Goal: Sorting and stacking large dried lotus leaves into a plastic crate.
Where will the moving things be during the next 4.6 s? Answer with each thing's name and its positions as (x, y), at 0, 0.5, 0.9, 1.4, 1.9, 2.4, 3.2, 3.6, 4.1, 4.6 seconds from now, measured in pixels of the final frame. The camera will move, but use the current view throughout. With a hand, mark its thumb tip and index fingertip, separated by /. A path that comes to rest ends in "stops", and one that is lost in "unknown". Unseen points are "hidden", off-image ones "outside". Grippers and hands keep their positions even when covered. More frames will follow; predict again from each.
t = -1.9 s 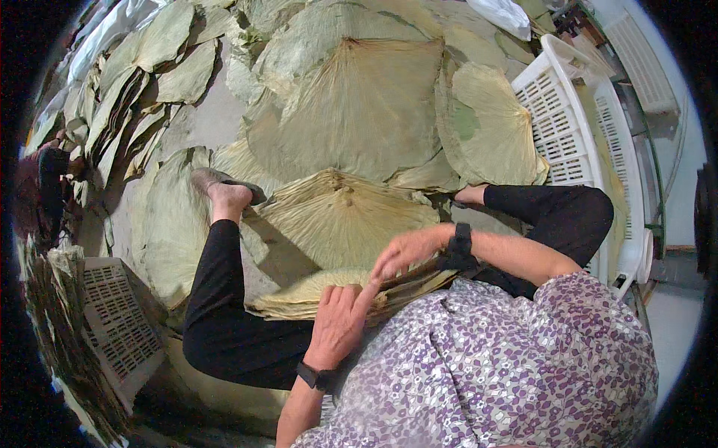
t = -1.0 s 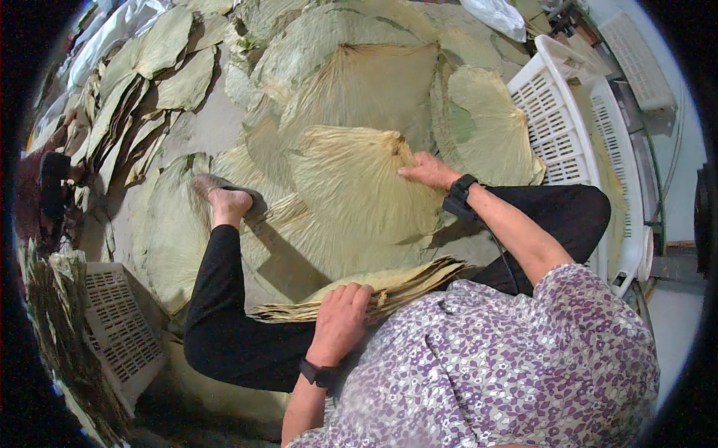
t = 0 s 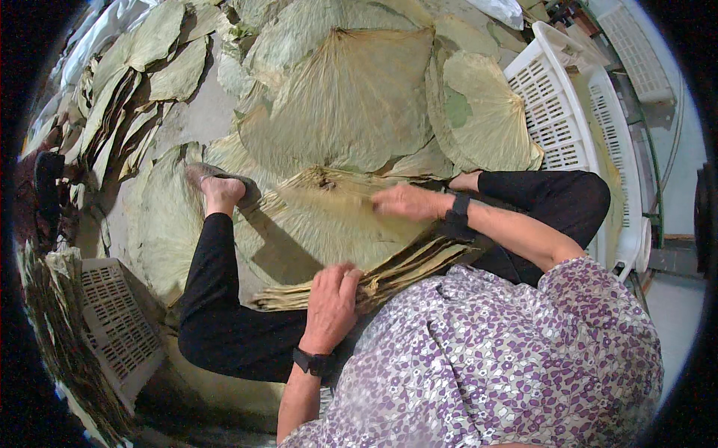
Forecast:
thick stack of dried lotus leaves: (365, 284) (362, 273) (355, 253) (255, 162) (270, 140) (347, 117) (335, 103) (506, 54) (626, 166) (595, 191)
small pale lotus leaf: (342, 218) (361, 259) (300, 236) (239, 210) (259, 200) (333, 198) hidden hidden hidden hidden
left hand: (351, 291)/(357, 273) (355, 283)/(340, 247) (344, 267)/(343, 236) (213, 264)/(221, 242) (232, 256)/(238, 237) (314, 225)/(310, 218) (277, 198)/(274, 178) (290, 177)/(281, 142) (312, 185)/(303, 165) (320, 188)/(312, 169)
right hand: (382, 214)/(370, 209) (399, 302)/(360, 244) (390, 241)/(375, 226) (473, 121)/(433, 87) (391, 161)/(389, 124) (445, 117)/(434, 95) (459, 122)/(450, 117) (576, 116)/(567, 109) (627, 201)/(622, 195) (580, 220)/(587, 224)

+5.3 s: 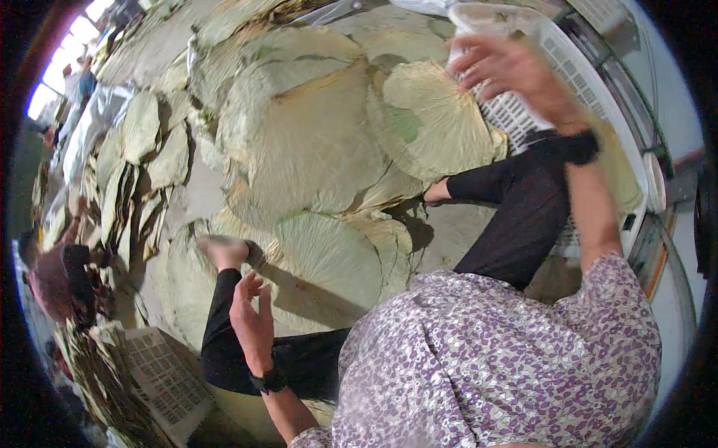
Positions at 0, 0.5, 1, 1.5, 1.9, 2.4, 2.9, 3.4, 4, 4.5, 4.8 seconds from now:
small pale lotus leaf: (320, 258) (330, 259) (346, 269) (380, 134) (437, 112) stops
bunch of yellowish lotus leaves: hidden hidden hidden (335, 269) (335, 269) (335, 269) (338, 305) (338, 305) (342, 307) (304, 258) (305, 184)
left hand: (265, 290)/(252, 275) (226, 287)/(227, 281) (232, 283)/(232, 277) (256, 271)/(258, 267) (257, 278)/(260, 274) (230, 288)/(233, 282) (314, 314)/(299, 283) (326, 307)/(325, 305) (330, 312)/(324, 290) (242, 334)/(215, 310) unknown
right hand: (479, 63)/(451, 48) (334, 264)/(321, 263) (327, 270)/(321, 269) (409, 98)/(414, 90) (394, 165)/(389, 155) (366, 232)/(359, 216) (393, 293)/(379, 286) (336, 247)/(335, 227) (365, 305)/(354, 293) (360, 237)/(344, 223) (358, 158)/(365, 148)

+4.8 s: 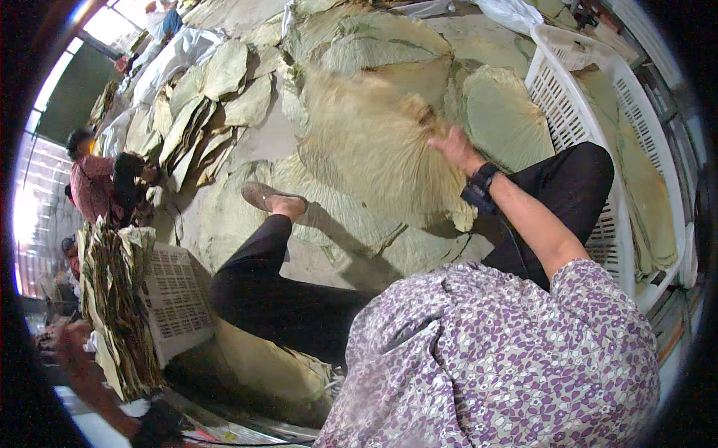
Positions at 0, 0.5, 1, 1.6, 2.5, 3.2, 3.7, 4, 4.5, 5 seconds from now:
bunch of yellowish lotus leaves: (376, 151) (414, 132) (394, 133) (388, 139) (418, 113) (455, 55) (341, 164) (354, 184) (379, 195) (366, 183)
bunch of pale green lotus leaves: (320, 202) (320, 202) (322, 214) (321, 209) (172, 126) (365, 157) (316, 137) stops
left hand: (78, 335)/(75, 321) (238, 195)/(238, 193) (319, 228)/(300, 256) (316, 221)/(317, 228) (180, 200)/(173, 195) (302, 191)/(305, 189) (257, 219)/(249, 210) (293, 233)/(282, 214) (344, 242)/(340, 214) (393, 275)/(395, 264)
right hand: (429, 139)/(437, 134) (469, 129)/(469, 126) (476, 142)/(478, 126) (470, 146)/(471, 131) (475, 127)/(480, 125) (528, 83)/(531, 74) (417, 142)/(419, 129) (418, 187)/(401, 169) (429, 157)/(428, 141) (422, 186)/(419, 170)

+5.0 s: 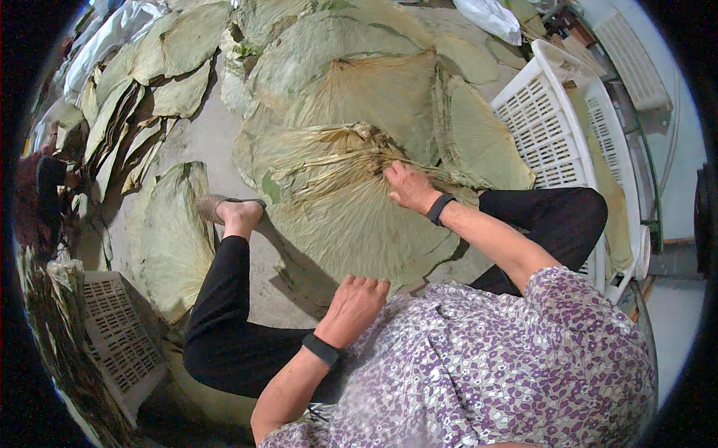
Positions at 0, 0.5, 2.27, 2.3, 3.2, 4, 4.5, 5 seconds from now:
small fan-shaped lotus leaf: (365, 230) (365, 232) (470, 127) stops
folded yellowish lotus leaf: hidden hidden (380, 270) (382, 282) (365, 292) (365, 299) (367, 287) (367, 285)
wrinkled yellowish lotus leaf: hidden hidden (371, 220) (371, 220) (364, 234) (399, 280) (383, 274) (362, 266)
lotus leaf with dark green patch: hidden hidden hidden hidden (314, 201) (351, 211) (330, 241) (331, 222)
left hand: (379, 301)/(381, 288) (382, 303)/(384, 292) (378, 286)/(374, 266) (380, 286)/(377, 267) (387, 304)/(388, 298) (385, 291)/(391, 278) (368, 285)/(371, 272) (366, 275)/(370, 263)
right hand: (393, 193)/(391, 175) (394, 187)/(388, 177) (404, 257)/(393, 250) (406, 276)/(392, 269) (387, 199)/(393, 195) (389, 173)/(397, 172) (380, 221)/(381, 223) (374, 195)/(378, 196)

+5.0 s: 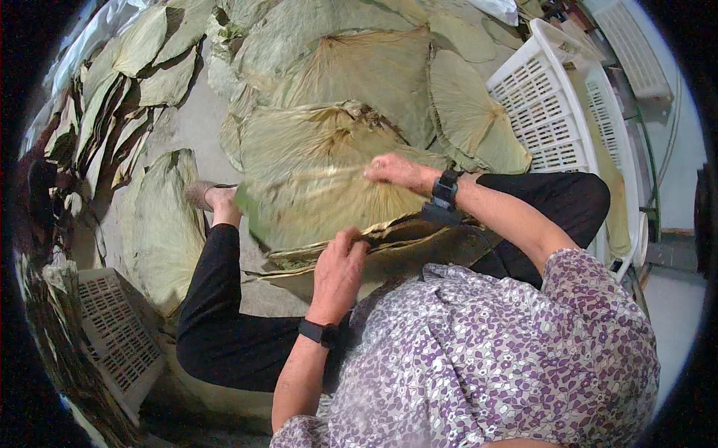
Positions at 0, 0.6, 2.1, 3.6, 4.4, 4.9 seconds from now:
folded yellowish lotus leaf: (359, 269) (343, 282) (362, 273) (340, 266) (345, 266) (357, 270)
lotus leaf with dark green patch: (320, 204) (298, 155) stops
tan veined lotus leaf: hidden (360, 212) (404, 179) (476, 113) stops
yellow-green lotus leaf: hidden hidden hidden (329, 240) (329, 225) (352, 174)
left hand: (358, 258)/(362, 246) (362, 282)/(368, 269) (357, 279)/(364, 267) (356, 265)/(357, 259) (360, 266)/(360, 257) (363, 274)/(372, 258)
right hand: (365, 174)/(369, 175) (390, 176)/(389, 176) (427, 152)/(422, 139) (375, 232)/(376, 238) (365, 232)/(361, 228) (411, 134)/(411, 138)

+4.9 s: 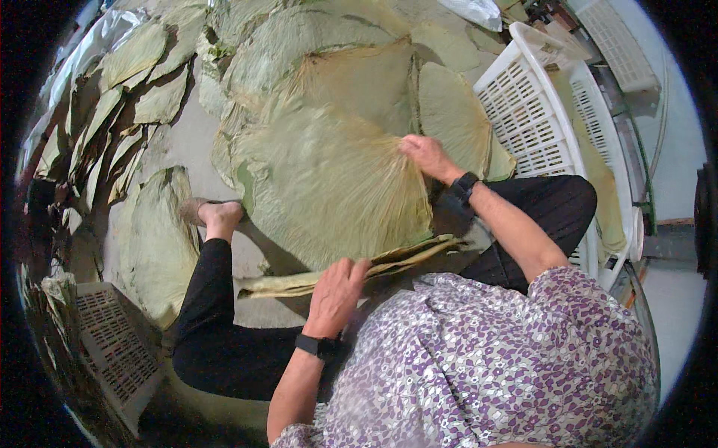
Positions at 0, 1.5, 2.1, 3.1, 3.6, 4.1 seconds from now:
folded yellowish lotus leaf: (348, 278) (347, 289) (365, 274) (346, 271) (378, 280) (383, 288)
lotus leaf with dark green patch: (256, 185) (319, 257) (232, 142) (170, 235) stops
yellow-green lotus leaf: (342, 185) (461, 101) stops
left hand: (354, 281)/(363, 266) (363, 295)/(361, 286) (388, 274)/(386, 269) (403, 274)/(405, 266) (371, 293)/(373, 285) (356, 289)/(364, 275)
right hand: (401, 145)/(402, 149) (383, 256)/(371, 249) (299, 119)/(295, 113) (238, 224)/(242, 183) (482, 34)/(469, 21) outside

